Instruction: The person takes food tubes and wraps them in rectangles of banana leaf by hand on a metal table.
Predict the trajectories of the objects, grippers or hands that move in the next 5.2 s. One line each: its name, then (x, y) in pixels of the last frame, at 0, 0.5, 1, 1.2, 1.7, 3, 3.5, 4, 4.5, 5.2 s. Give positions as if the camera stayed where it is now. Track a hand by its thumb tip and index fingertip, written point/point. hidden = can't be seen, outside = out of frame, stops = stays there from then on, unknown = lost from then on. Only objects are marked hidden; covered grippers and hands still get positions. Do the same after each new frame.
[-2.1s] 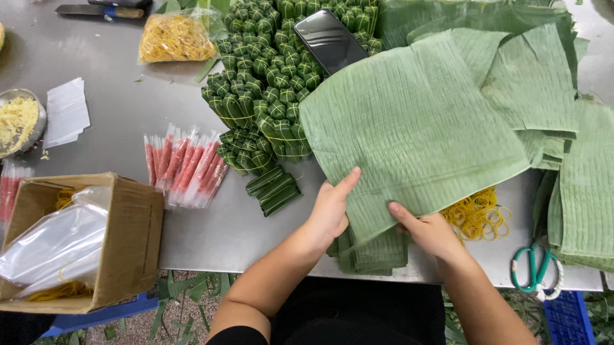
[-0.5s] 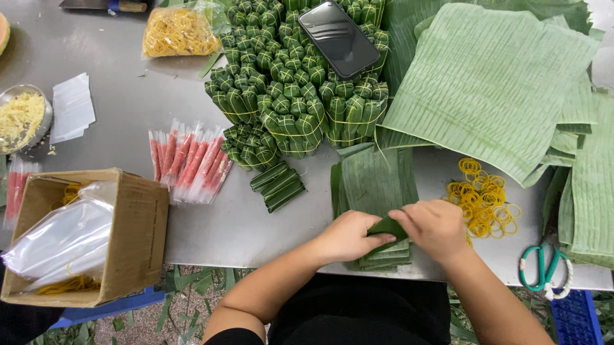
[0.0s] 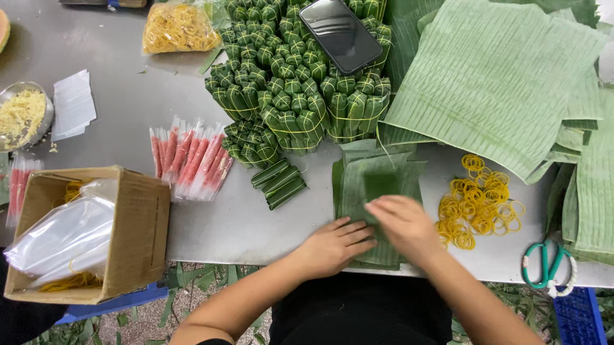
narrow banana leaf strip: (381, 192) (368, 199) (367, 201) (363, 202) (367, 202) (363, 192) (358, 222) hidden hidden hidden
green banana leaf wrapper: (369, 216) (369, 216) (369, 216) (369, 216) (369, 216) (371, 209) (365, 205) (361, 217) (361, 213) (366, 183)
pink food tube in clear plastic: hidden hidden (198, 152) (286, 201) (364, 217) hidden hidden hidden hidden hidden
left hand: (353, 258)/(373, 241) (213, 152)/(201, 144) (204, 158)/(189, 139) (286, 204)/(286, 198) (348, 211)/(338, 218) (359, 250)/(359, 237) (349, 260)/(351, 254) (355, 245)/(359, 228) (363, 219)/(363, 210) (365, 190)/(364, 175)
right hand: (383, 219)/(370, 205) (365, 231)/(350, 218) (353, 240)/(351, 218) (361, 230)/(353, 207) (385, 224)/(392, 227) (373, 210)/(370, 193) (372, 261)/(368, 228) (369, 244)/(369, 224) (372, 232)/(368, 215) (377, 195)/(378, 178)

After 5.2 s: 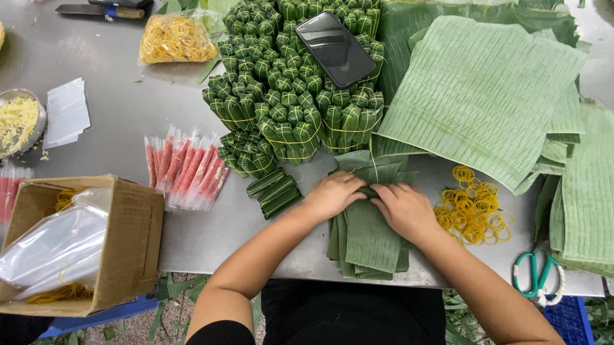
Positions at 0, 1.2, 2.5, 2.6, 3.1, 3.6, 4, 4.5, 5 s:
green banana leaf wrapper: (368, 193) (356, 205) (357, 226) (355, 227) (373, 215) (372, 217) (373, 242) (369, 222) (388, 244)
black smartphone: (336, 50) (341, 54) (544, 204) (540, 201) stops
left hand: (363, 198)/(362, 184) (368, 225)/(365, 208) (366, 247)/(363, 226) (366, 245)/(362, 224) (378, 238)/(377, 197) (369, 250)/(369, 197) (358, 238)/(379, 212) (369, 256)/(369, 202) (381, 271)/(386, 210)
right hand: (374, 203)/(376, 186) (347, 86)/(363, 63) (519, 216)/(559, 209) (519, 213)/(553, 208) (370, 263)/(372, 222) (378, 249)/(372, 214) (362, 247)/(360, 227) (384, 220)/(383, 196) (390, 214)/(382, 219)

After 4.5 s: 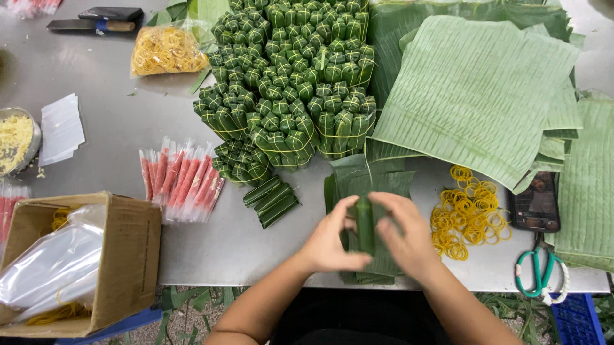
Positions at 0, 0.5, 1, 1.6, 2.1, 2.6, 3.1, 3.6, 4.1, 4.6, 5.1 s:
large pale banana leaf sheet: (474, 96) (474, 96) (474, 96) (474, 96) (474, 96) (474, 96) (474, 96) (474, 96) (476, 95) (421, 139) (369, 146)
green banana leaf wrapper: (365, 227) (385, 248) (368, 237) (371, 231) (359, 208) (338, 215) (365, 208) (347, 273) (263, 200) (253, 202) (253, 202)
yellow rubber band: hidden hidden (472, 218) (384, 240) (364, 216) (369, 232) (369, 215) (351, 265) hidden hidden hidden
left hand: (367, 261)/(365, 206) (380, 275)/(381, 215) (372, 271)/(364, 205) (367, 265)/(379, 208) (363, 234)/(355, 183) (362, 227)/(318, 180) (377, 238)/(357, 179) (335, 301)/(355, 235) (274, 225)/(274, 202) (332, 188)/(340, 156) (332, 189)/(341, 181)
right hand: (380, 224)/(378, 200) (387, 217)/(380, 222) (462, 209)/(469, 205) (393, 232)/(391, 230) (371, 247)/(376, 246) (441, 247)/(406, 252) (372, 237)/(366, 208) (374, 242)/(358, 237) (468, 162)/(464, 134) (424, 225)/(417, 220) (410, 203)/(390, 197)

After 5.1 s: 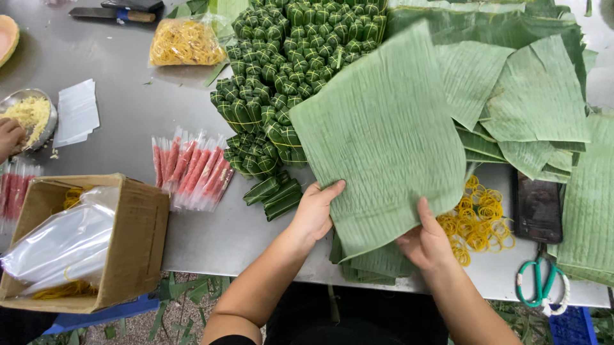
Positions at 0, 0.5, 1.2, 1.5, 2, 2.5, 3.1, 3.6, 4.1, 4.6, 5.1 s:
large pale banana leaf sheet: (382, 144) (269, 135) (350, 163) (351, 142) (295, 120) (249, 122) (375, 235) (382, 239) stops
rounded pale banana leaf piece: (470, 79) (470, 79) (470, 79) (470, 79) (470, 79) (470, 79) (470, 79) (472, 76) (367, 175) (385, 183) (327, 172)
thin banana leaf edge strip: hidden hidden hidden hidden (422, 193) (470, 258) hidden hidden hidden hidden hidden
left hand: (341, 184)/(350, 177) (264, 154)/(271, 145) (342, 179)/(346, 168) (348, 180)/(351, 169) (292, 141)/(287, 125) (251, 136)/(260, 123) (359, 237)/(342, 191) (365, 225)/(365, 199) (379, 216)/(386, 181) (368, 196)/(373, 184) (337, 180)/(356, 187)
right hand: (417, 204)/(397, 197) (452, 225)/(447, 241) (420, 228)/(404, 210) (422, 236)/(407, 219) (427, 213)/(408, 193) (518, 306)/(523, 317) (485, 160)/(491, 148) (475, 107)/(482, 109) (409, 221)/(403, 190) (414, 201)/(406, 191) (458, 192)/(456, 189)

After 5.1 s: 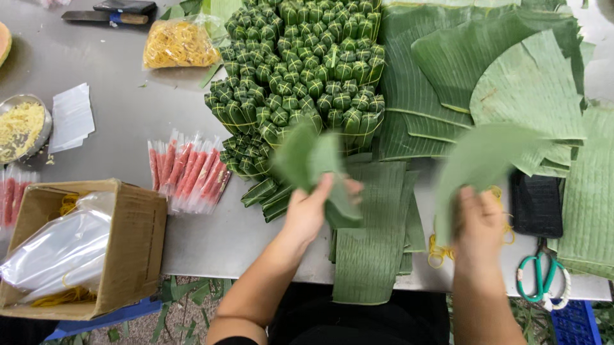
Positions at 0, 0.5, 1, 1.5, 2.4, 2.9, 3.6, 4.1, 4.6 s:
rounded pale banana leaf piece: (319, 172) (379, 221) (368, 238) (379, 200) (372, 212) (378, 209) (377, 208) (377, 208) (368, 198)
pink food tube in clear plastic: hidden hidden hidden hidden (228, 164) (364, 221) (371, 229) hidden hidden
left hand: (331, 179)/(350, 186) (367, 212)/(384, 215) (375, 249)/(378, 243) (246, 191)/(243, 190) (237, 177)/(232, 162) (346, 214)/(357, 220) (360, 243)/(364, 228) (369, 227)/(372, 215) (365, 298)/(379, 274)
right hand: (453, 189)/(451, 185) (388, 233)/(379, 215) (369, 235)/(385, 230) (376, 229)/(367, 216) (361, 240)/(358, 222) (392, 230)/(391, 241) (376, 246)/(376, 228) (382, 229)/(383, 213) (379, 210)/(379, 193)

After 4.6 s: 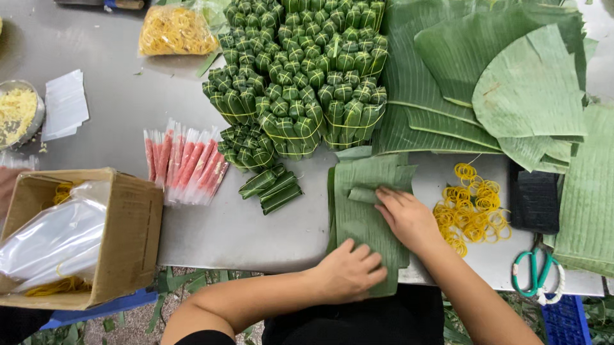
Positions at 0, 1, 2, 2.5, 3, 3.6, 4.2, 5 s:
large pale banana leaf sheet: (366, 227) (368, 207) (370, 208) (368, 199) (363, 195) (367, 204) (378, 226) (383, 240)
left hand: (363, 295)/(378, 272) (363, 225)/(357, 218) (363, 227)/(363, 214) (361, 209)/(360, 195) (355, 200)/(354, 187) (367, 210)/(373, 186) (371, 248)/(379, 189) (376, 234)/(399, 210)
right hand: (378, 207)/(379, 191) (377, 233)/(378, 220) (374, 228)/(375, 212) (374, 211)/(374, 194) (371, 207)/(370, 189) (383, 208)/(380, 184) (380, 255)/(383, 201) (378, 246)/(377, 230)

